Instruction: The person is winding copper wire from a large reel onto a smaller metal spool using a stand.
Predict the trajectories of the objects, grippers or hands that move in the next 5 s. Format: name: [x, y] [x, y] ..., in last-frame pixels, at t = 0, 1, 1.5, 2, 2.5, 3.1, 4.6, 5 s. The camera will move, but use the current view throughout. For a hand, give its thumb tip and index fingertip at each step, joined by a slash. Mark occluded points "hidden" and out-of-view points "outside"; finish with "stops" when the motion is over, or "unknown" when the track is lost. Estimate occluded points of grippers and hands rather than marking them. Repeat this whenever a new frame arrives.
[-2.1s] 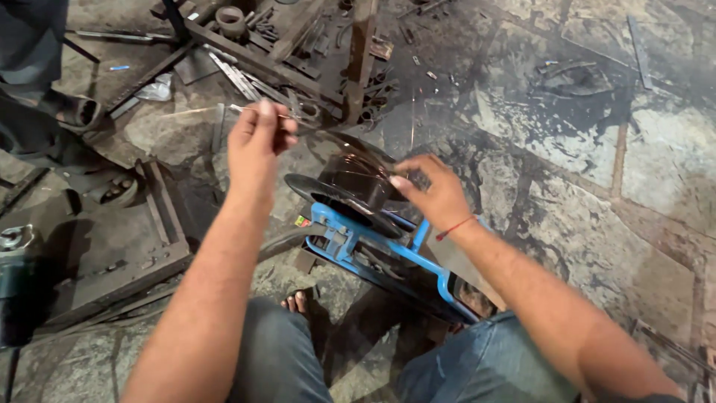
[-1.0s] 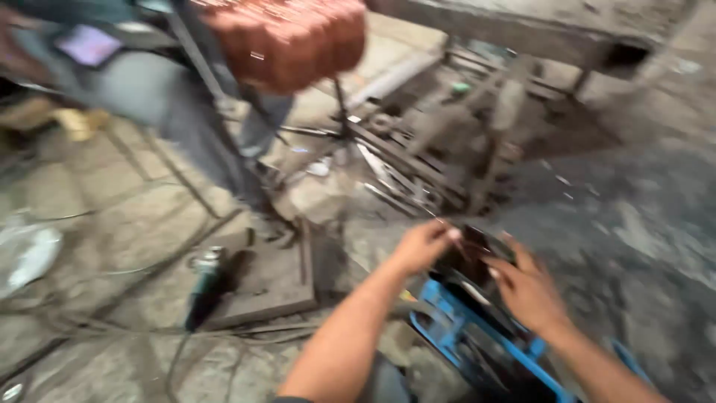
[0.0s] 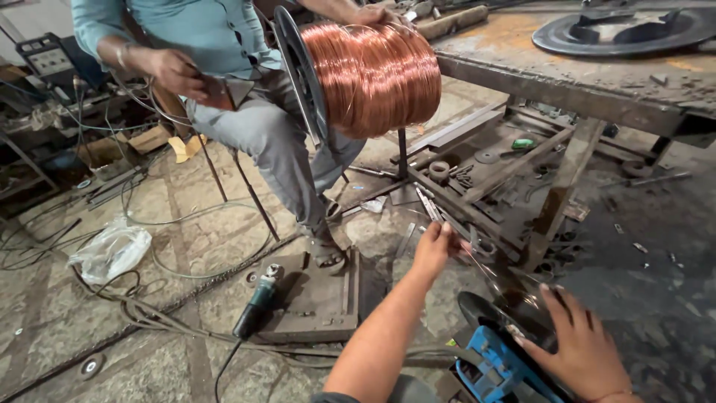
small black wire spool: [515, 307] [529, 309] [530, 311] [523, 305] [536, 307] [533, 294] [526, 302] [529, 296]
thin copper wire strand: [461, 244] hidden hidden [336, 327] [458, 280] [494, 257] [466, 284] [460, 282]
right hand: [524, 342]/[547, 283] [534, 345]/[571, 288] [539, 338]/[538, 313] [539, 329]/[548, 328] [549, 333]/[549, 314] [533, 330]/[569, 277] [547, 340]/[575, 278] [550, 340]/[580, 281]

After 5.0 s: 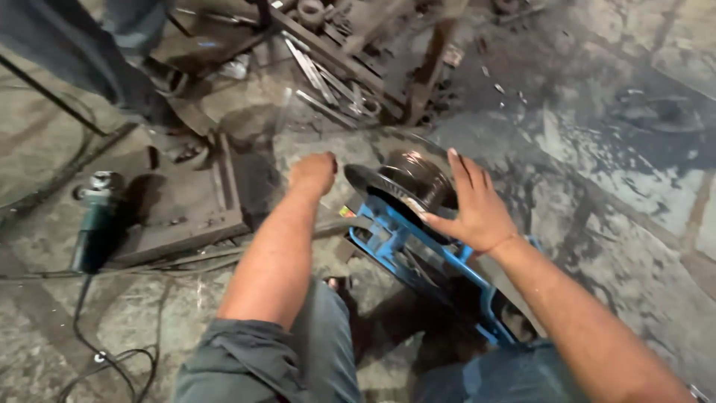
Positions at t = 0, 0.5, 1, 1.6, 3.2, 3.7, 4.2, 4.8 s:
small black wire spool: [409, 179] [411, 182] [407, 186] [402, 186] [406, 195] [403, 199] [413, 191] [409, 186]
thin copper wire strand: [340, 168] [344, 170] [347, 172] [346, 170] hidden hidden hidden [354, 174]
left hand: [329, 174]/[331, 169] [337, 179]/[338, 174] [332, 185]/[343, 172] [330, 189]/[342, 170] [341, 178]/[359, 175] [337, 176]/[356, 177] [340, 177]/[354, 172] [337, 183]/[352, 175]

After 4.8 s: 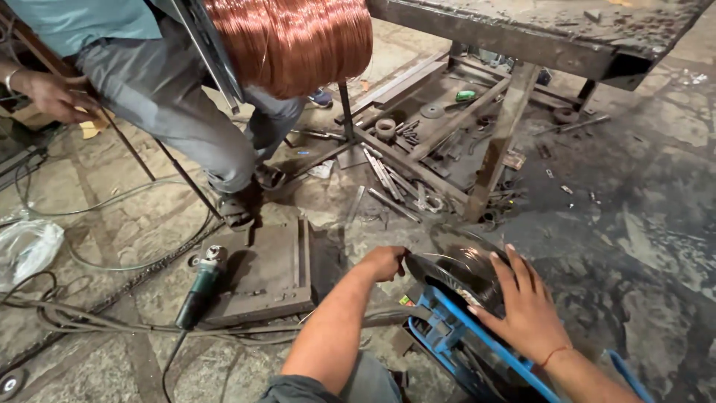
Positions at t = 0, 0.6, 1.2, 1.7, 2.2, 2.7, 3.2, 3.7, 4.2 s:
right hand: [473, 309]/[496, 255] [473, 309]/[493, 259] [473, 312]/[491, 260] [471, 314]/[490, 263] [471, 313]/[489, 263] [469, 312]/[488, 263] [470, 314]/[487, 263] [470, 316]/[488, 267] [474, 294]/[488, 253]

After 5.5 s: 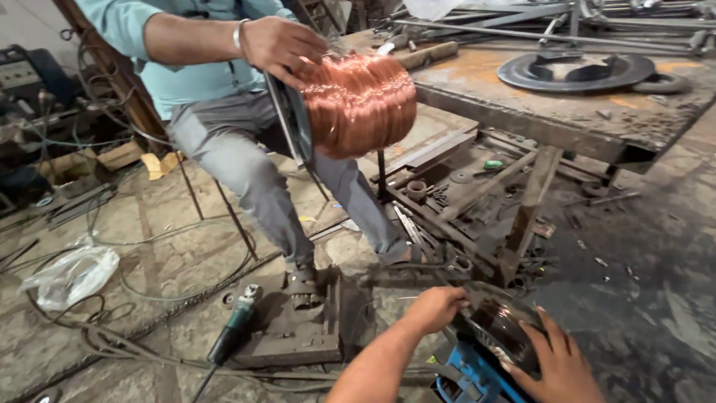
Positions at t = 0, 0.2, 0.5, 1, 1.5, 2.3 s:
small black wire spool: [501, 330] [503, 326] [501, 329] [502, 329] [483, 328] [505, 323]
thin copper wire strand: [431, 298] [422, 297] [420, 298] stops
right hand: [510, 370]/[520, 317] [509, 368]/[523, 320] [515, 364]/[523, 322] [514, 355]/[528, 325] [476, 379]/[502, 382] [527, 335]/[522, 315]

